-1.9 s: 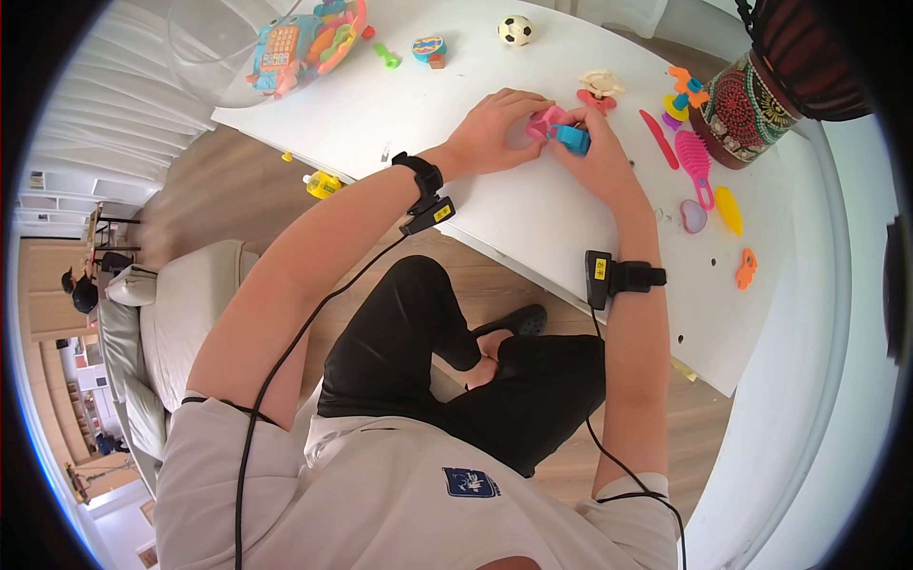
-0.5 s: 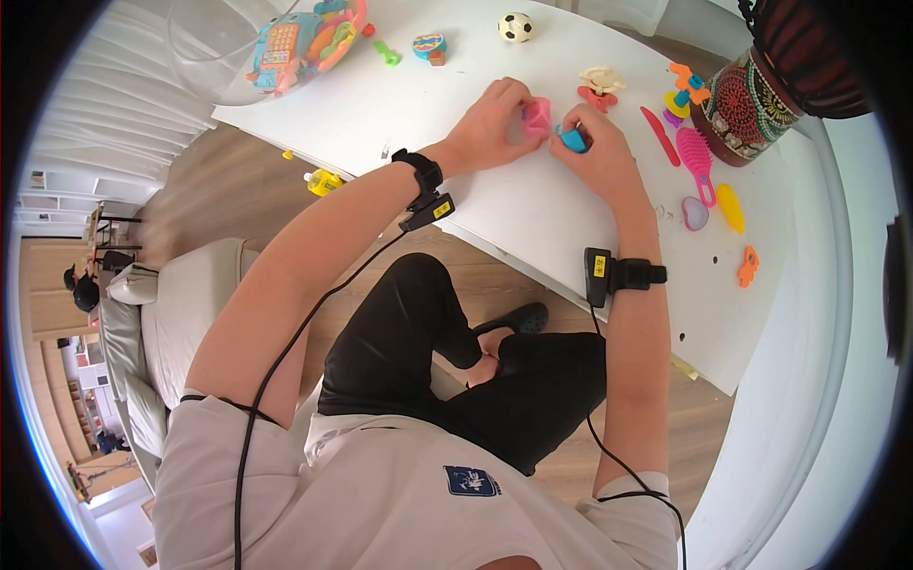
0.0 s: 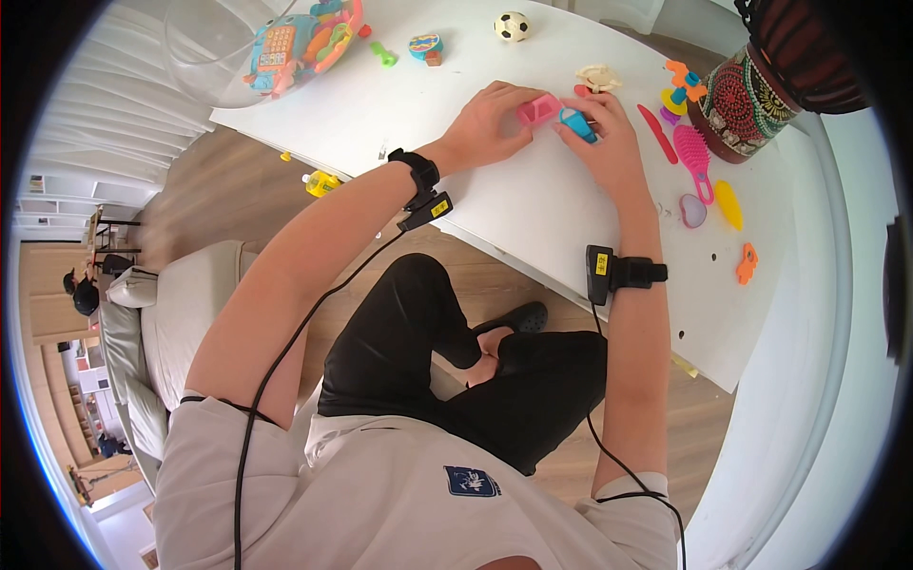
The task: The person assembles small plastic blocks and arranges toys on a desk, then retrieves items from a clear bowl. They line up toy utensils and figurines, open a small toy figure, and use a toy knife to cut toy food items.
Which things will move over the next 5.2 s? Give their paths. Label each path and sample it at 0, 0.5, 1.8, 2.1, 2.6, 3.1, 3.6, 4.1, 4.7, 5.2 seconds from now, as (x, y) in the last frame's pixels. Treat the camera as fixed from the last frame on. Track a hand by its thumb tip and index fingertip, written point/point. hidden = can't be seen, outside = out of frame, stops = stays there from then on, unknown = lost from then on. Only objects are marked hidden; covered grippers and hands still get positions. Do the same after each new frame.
small pink plastic toy piece: (538, 111) (540, 116) (543, 119) (541, 112) (541, 110) (539, 108) (532, 113) (527, 119) (520, 128) (529, 133)
small blue plastic toy piece: (578, 125) (580, 123) (577, 125) (576, 122) (579, 122) (582, 121) (570, 125) (551, 125) (526, 135) (555, 147)
left hand: (525, 129)/(545, 95) (531, 136)/(543, 100) (526, 137)/(552, 106) (519, 134)/(542, 103) (523, 125)/(540, 94) (528, 126)/(536, 95) (535, 136)/(530, 110) (532, 136)/(520, 120) (524, 154)/(510, 136) (524, 159)/(522, 136)
right hand: (560, 129)/(571, 102) (560, 128)/(572, 110) (565, 127)/(568, 106) (567, 129)/(574, 103) (563, 121)/(580, 124) (570, 121)/(585, 126) (553, 133)/(575, 120) (536, 127)/(561, 113) (506, 132)/(541, 117) (535, 142)/(560, 142)

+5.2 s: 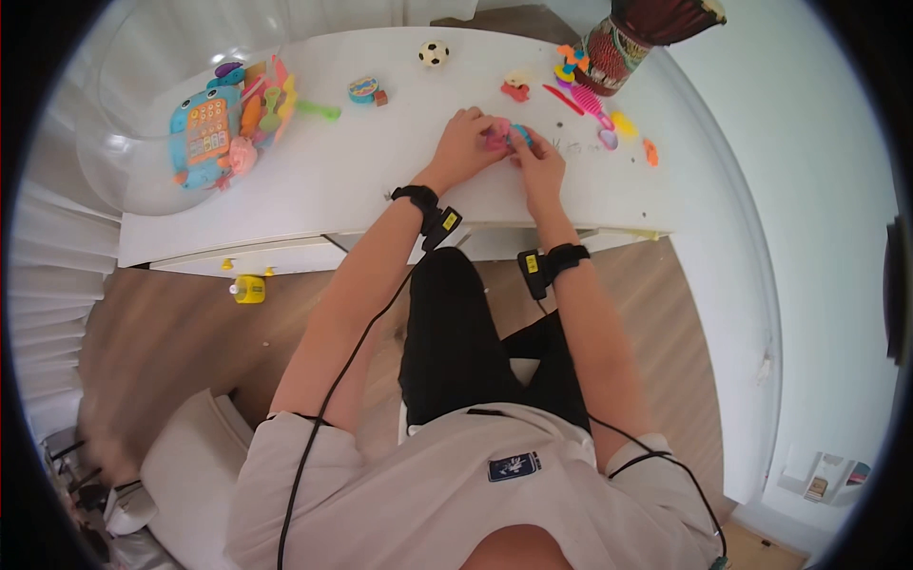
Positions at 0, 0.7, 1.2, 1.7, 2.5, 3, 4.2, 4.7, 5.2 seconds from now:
small pink plastic toy piece: (498, 134) (510, 139) (514, 142) (517, 140) (496, 136) (501, 143) (508, 150) (512, 146) (505, 143)
small blue plastic toy piece: (521, 137) (536, 156) (535, 159) (539, 160) (525, 159) (530, 157) (532, 158) (535, 155) (541, 155)
left hand: (501, 155)/(494, 138) (497, 136)/(505, 121) (507, 145)/(506, 133) (510, 144)/(507, 132) (489, 129)/(496, 119) (495, 136)/(508, 122) (506, 144)/(513, 130) (509, 151)/(515, 132) (501, 145)/(506, 124)
right hand: (510, 138)/(516, 132) (530, 159)/(538, 145) (523, 161)/(538, 156) (528, 157)/(543, 160) (517, 163)/(529, 156) (521, 161)/(536, 152) (522, 160)/(534, 150) (526, 161)/(537, 148) (532, 157)/(544, 148)

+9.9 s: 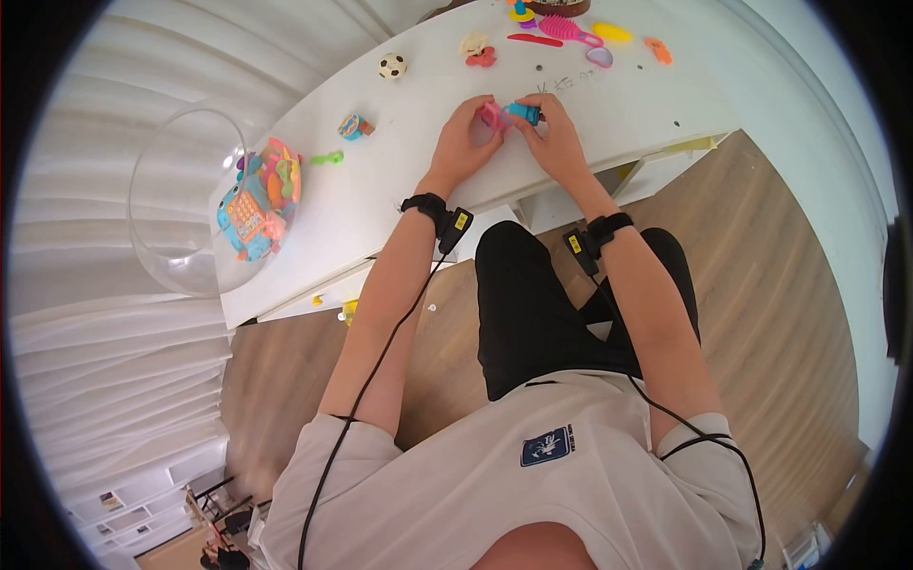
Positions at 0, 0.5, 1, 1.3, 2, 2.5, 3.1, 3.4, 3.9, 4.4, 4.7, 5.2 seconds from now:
left hand: (498, 133)/(492, 97) (490, 123)/(485, 95) (493, 121)/(492, 100) (492, 124)/(498, 102) (491, 124)/(502, 106) (489, 123)/(500, 104) (485, 118)/(494, 104) (481, 118)/(488, 105) (472, 117)/(475, 89) (489, 120)/(484, 96) (486, 118)/(483, 97) (491, 123)/(492, 99)

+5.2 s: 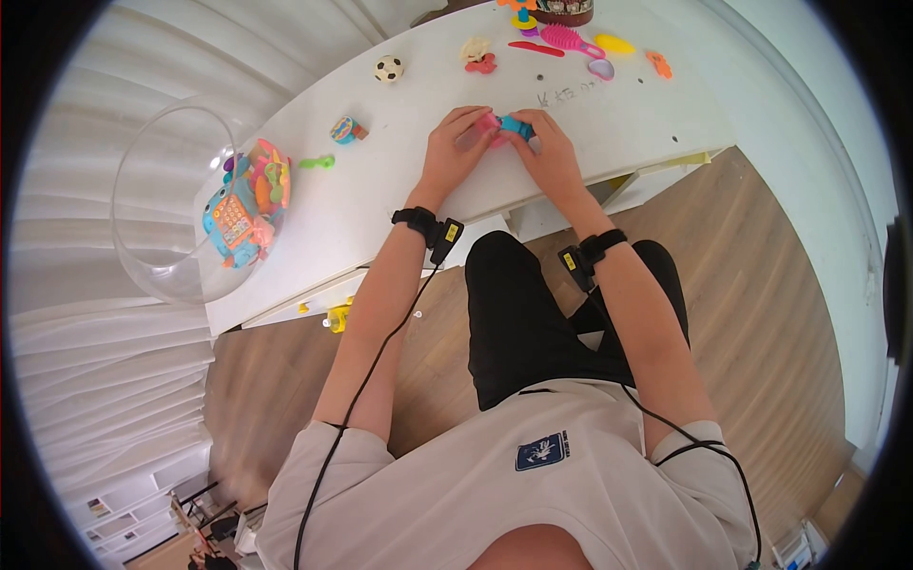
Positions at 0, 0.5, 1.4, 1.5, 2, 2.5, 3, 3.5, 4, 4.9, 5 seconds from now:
small pink plastic toy piece: (488, 127) (494, 125) (493, 123) (490, 123) (486, 123) (489, 121) (491, 123) (498, 125) (501, 123) (509, 126) (511, 127)
left hand: (489, 133)/(491, 109) (487, 127)/(494, 104) (488, 132)/(486, 109) (486, 131)/(481, 109) (482, 124)/(478, 106) (481, 122)/(482, 105) (483, 125)/(487, 104) (490, 126)/(498, 108) (497, 129)/(499, 105) (512, 133)/(509, 112) (519, 134)/(511, 111)
right hand: (509, 135)/(516, 116) (513, 127)/(513, 113) (510, 138)/(513, 120) (507, 140)/(508, 124) (503, 135)/(516, 119) (509, 133)/(519, 117) (512, 134)/(519, 120) (527, 124)/(525, 115) (513, 145)/(517, 123) (520, 137)/(524, 127) (522, 135)/(525, 127)

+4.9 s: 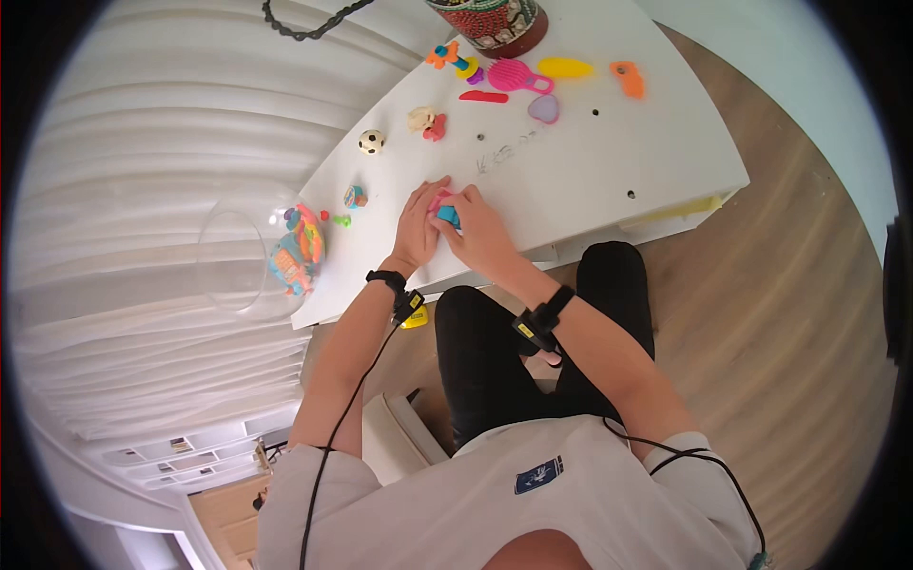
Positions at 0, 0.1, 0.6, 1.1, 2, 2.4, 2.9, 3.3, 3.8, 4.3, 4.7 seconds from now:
small pink plastic toy piece: (439, 204) (441, 205) (445, 201) (448, 201) (439, 200) (429, 189) (418, 188) (416, 186) (406, 194) (400, 201) (392, 202)
small blue plastic toy piece: (449, 215) (450, 214) (455, 211) (461, 203) (459, 201) (456, 208) (449, 204) (451, 197) (457, 194) (467, 188) (467, 187)
left hand: (440, 212)/(444, 186) (443, 214)/(446, 185) (449, 215)/(448, 178) (444, 213)/(446, 182) (428, 208)/(436, 185) (419, 197)/(421, 174) (411, 197)/(409, 176) (409, 196)/(405, 176) (414, 205)/(397, 186) (408, 203)/(391, 195) (399, 204)/(386, 200)
right hand: (436, 221)/(445, 208) (436, 220)/(447, 207) (445, 218)/(451, 198) (449, 213)/(453, 192) (448, 211)/(453, 191) (444, 213)/(450, 194) (443, 211)/(444, 191) (451, 205)/(449, 183) (456, 207)/(453, 179) (467, 201)/(471, 173) (463, 199)/(478, 178)

